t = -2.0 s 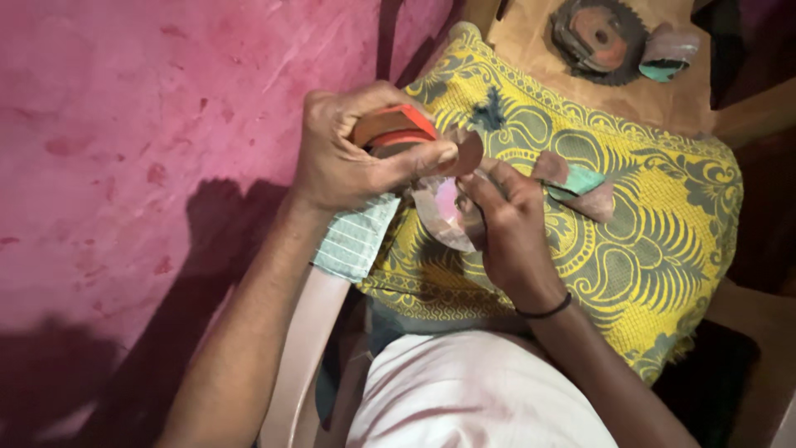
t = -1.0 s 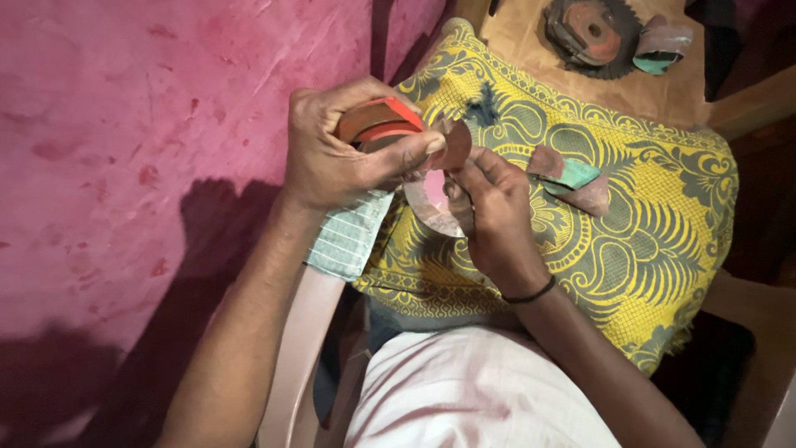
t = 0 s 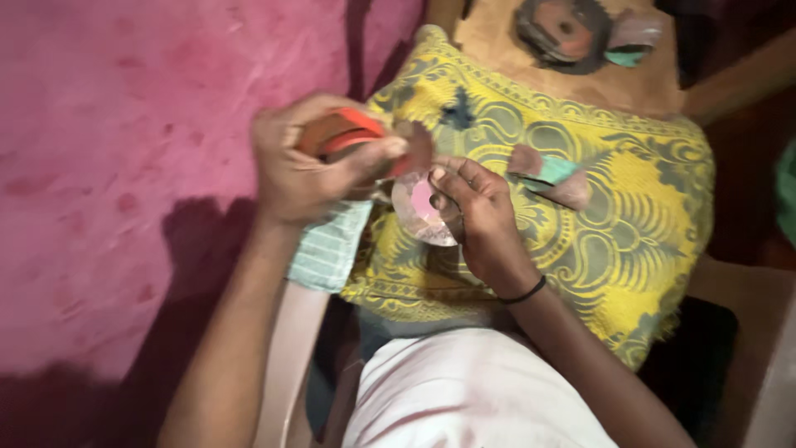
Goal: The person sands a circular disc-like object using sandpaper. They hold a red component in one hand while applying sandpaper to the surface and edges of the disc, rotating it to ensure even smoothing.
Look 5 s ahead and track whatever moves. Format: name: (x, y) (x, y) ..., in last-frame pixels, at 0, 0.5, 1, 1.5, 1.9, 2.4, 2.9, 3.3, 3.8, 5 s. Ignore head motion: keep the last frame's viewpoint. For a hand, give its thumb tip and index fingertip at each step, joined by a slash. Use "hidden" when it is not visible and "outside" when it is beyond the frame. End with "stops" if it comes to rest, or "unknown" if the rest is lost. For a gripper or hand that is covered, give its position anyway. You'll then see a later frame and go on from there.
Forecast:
red metal cutter head: (356, 141) (355, 149) (345, 156) (351, 167) (342, 167) (352, 156) (378, 158) (352, 161) (351, 177) (336, 164)
white grinding disc: (425, 207) (471, 240) stops
green-backed sandpaper strip: (549, 174) (549, 174) (551, 175) (579, 146) (609, 166) (631, 161) (599, 123) (559, 98) (505, 120) (504, 113)
left hand: (393, 140)/(374, 124) (367, 118)/(349, 118) (335, 132)/(329, 127) (335, 168)/(322, 153) (303, 155)/(303, 147) (385, 166)/(371, 143) (409, 160)/(395, 136) (389, 165)/(360, 152) (374, 179)/(343, 171) (371, 166)/(339, 156)
right hand: (440, 176)/(427, 172) (533, 170)/(541, 153) (532, 185)/(551, 156) (580, 137)/(579, 127) (634, 156)/(618, 121) (631, 146)/(620, 140) (594, 149)/(577, 155) (476, 150)/(472, 152) (470, 147)/(462, 135) (505, 154)/(495, 134)

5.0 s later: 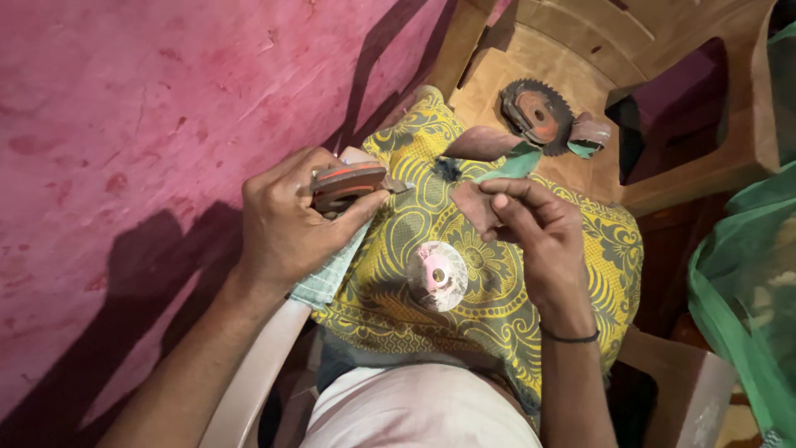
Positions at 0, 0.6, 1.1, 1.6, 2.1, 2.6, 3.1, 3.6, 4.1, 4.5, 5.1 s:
red metal cutter head: (351, 185) (349, 186) (349, 186) (350, 189) (351, 189) (374, 208) (373, 199) (380, 198) (382, 192) (379, 193) (374, 202)
green-backed sandpaper strip: (498, 168) (471, 183) (519, 237) (627, 236) (542, 230) (492, 193) (485, 196) (478, 187) (488, 171) (491, 188) (484, 191)
left hand: (382, 193)/(354, 179) (380, 190)/(350, 178) (380, 191)/(353, 180) (383, 196)/(356, 182) (382, 196)/(359, 178) (388, 216)/(361, 196) (390, 216)/(367, 193) (397, 214)/(371, 196) (400, 207)/(385, 189) stops
right hand: (494, 203)/(487, 185) (491, 241)/(480, 208) (532, 220)/(556, 185) (640, 233)/(590, 229) (516, 225)/(511, 193) (425, 198)/(424, 209) (422, 205)/(421, 221) (420, 192)/(415, 199) (436, 189)/(429, 201) (438, 184)/(433, 179) (441, 197)/(436, 188)

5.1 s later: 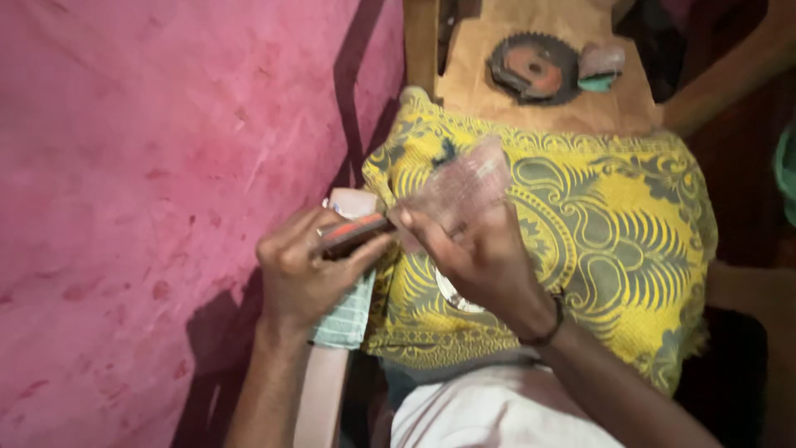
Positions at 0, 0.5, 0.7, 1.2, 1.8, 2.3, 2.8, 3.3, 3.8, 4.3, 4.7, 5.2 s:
red metal cutter head: (353, 233) (350, 229) (345, 225) (346, 231) (332, 239) (340, 236) (342, 233) (343, 226) (348, 239) (354, 236) stops
green-backed sandpaper strip: (456, 189) (454, 192) (437, 165) (469, 187) (475, 216) (446, 212) (439, 188) (427, 173) (444, 211) (522, 180) (476, 204) (467, 216)
left hand: (380, 232)/(364, 212) (378, 226)/(361, 209) (378, 227)/(360, 211) (383, 233)/(358, 220) (364, 251)/(337, 235) (366, 250)/(323, 242) (368, 249)/(332, 238) (374, 249)/(339, 234) (374, 257)/(341, 228) (373, 253)/(339, 230) (373, 249)/(337, 227) (373, 253)/(338, 215)
right hand: (414, 210)/(407, 201) (409, 197)/(404, 181) (417, 220)/(419, 199) (428, 199)/(423, 202) (428, 225)/(428, 239) (393, 226)/(396, 231) (389, 219)/(390, 222) (387, 220)/(389, 209) (377, 223)/(386, 217) (489, 190)/(487, 202) (432, 229)/(436, 235) (404, 230)/(424, 239)

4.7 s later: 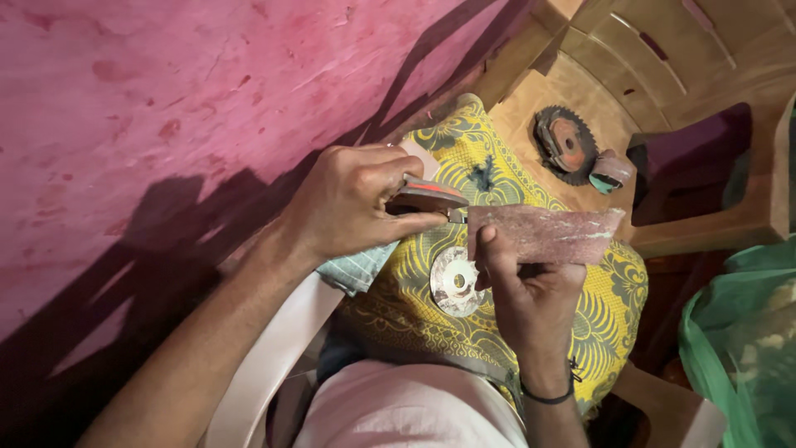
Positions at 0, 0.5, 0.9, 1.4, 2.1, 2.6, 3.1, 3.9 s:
green-backed sandpaper strip: (545, 235) (527, 243) (532, 212) (528, 212) (535, 230) (565, 239) (540, 214) (560, 213)
left hand: (435, 225)/(415, 186) (432, 228)/(420, 176) (429, 227)/(422, 184) (436, 235)/(427, 187) (432, 220)/(414, 183) (441, 224)/(403, 197) (445, 221)/(415, 198) (441, 226)/(405, 197)
right hand: (494, 235)/(487, 242) (470, 223)/(474, 240) (475, 229)/(470, 225) (472, 224)/(474, 247) (476, 214)/(471, 239) (522, 233)/(510, 228) (483, 230)/(485, 220) (498, 228)/(490, 233)

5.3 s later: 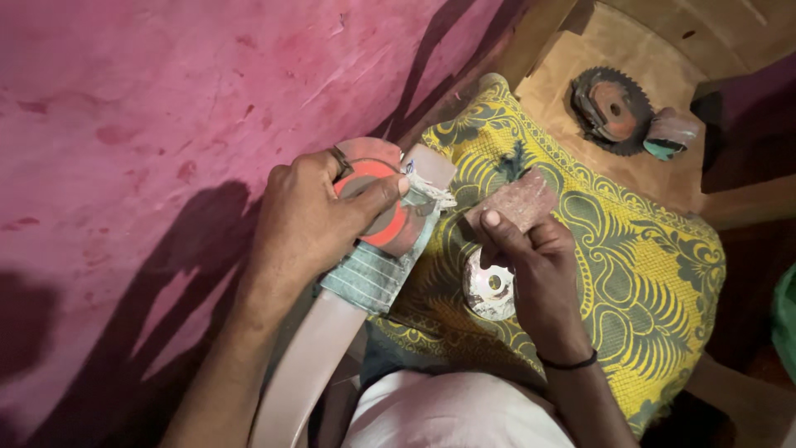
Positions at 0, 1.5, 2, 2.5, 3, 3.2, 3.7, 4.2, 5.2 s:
red metal cutter head: (369, 199) (373, 220) (378, 230) (381, 231) (391, 225) (395, 223) (404, 215) (402, 215) (426, 223)
white grinding disc: (493, 283) (490, 276) (512, 256) (540, 244) (553, 242) (551, 240) (542, 244) (573, 268) (559, 276)
green-backed sandpaper strip: (512, 207) (554, 208) stops
left hand: (403, 179)/(384, 159) (358, 200)/(332, 244) (373, 190)/(338, 207) (425, 186)/(408, 176) (423, 260)/(409, 173) (426, 238)/(418, 176) (433, 233)/(414, 163) (434, 230)/(408, 153) (608, 291)/(631, 228)
right hand: (491, 218)/(480, 220) (475, 295)/(493, 224) (505, 263)/(505, 234) (550, 233)/(553, 215) (581, 223)/(563, 205) (577, 220)/(558, 199) (563, 232)/(555, 200) (567, 210)/(548, 260) (532, 270)/(525, 286)

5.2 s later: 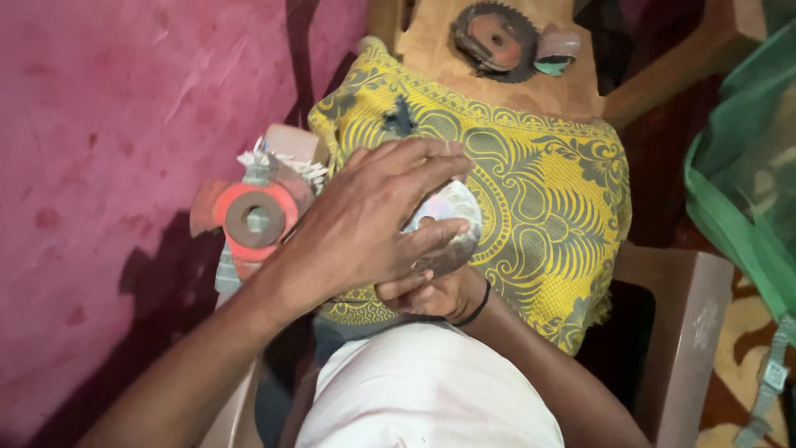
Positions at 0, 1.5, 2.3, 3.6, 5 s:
red metal cutter head: (255, 218) (255, 218) (229, 231) (243, 223) (249, 234)
white grinding disc: (442, 227) (413, 211) (317, 154) (301, 135) (325, 178)
left hand: (461, 230)/(465, 162) (359, 223)/(320, 138) (283, 224)/(235, 151) (302, 236)/(254, 176) (298, 245)/(263, 181)
right hand: (422, 228)/(417, 246) (420, 201)/(404, 192) (289, 148)/(305, 100) (290, 141)/(310, 107) (279, 141)/(307, 98)

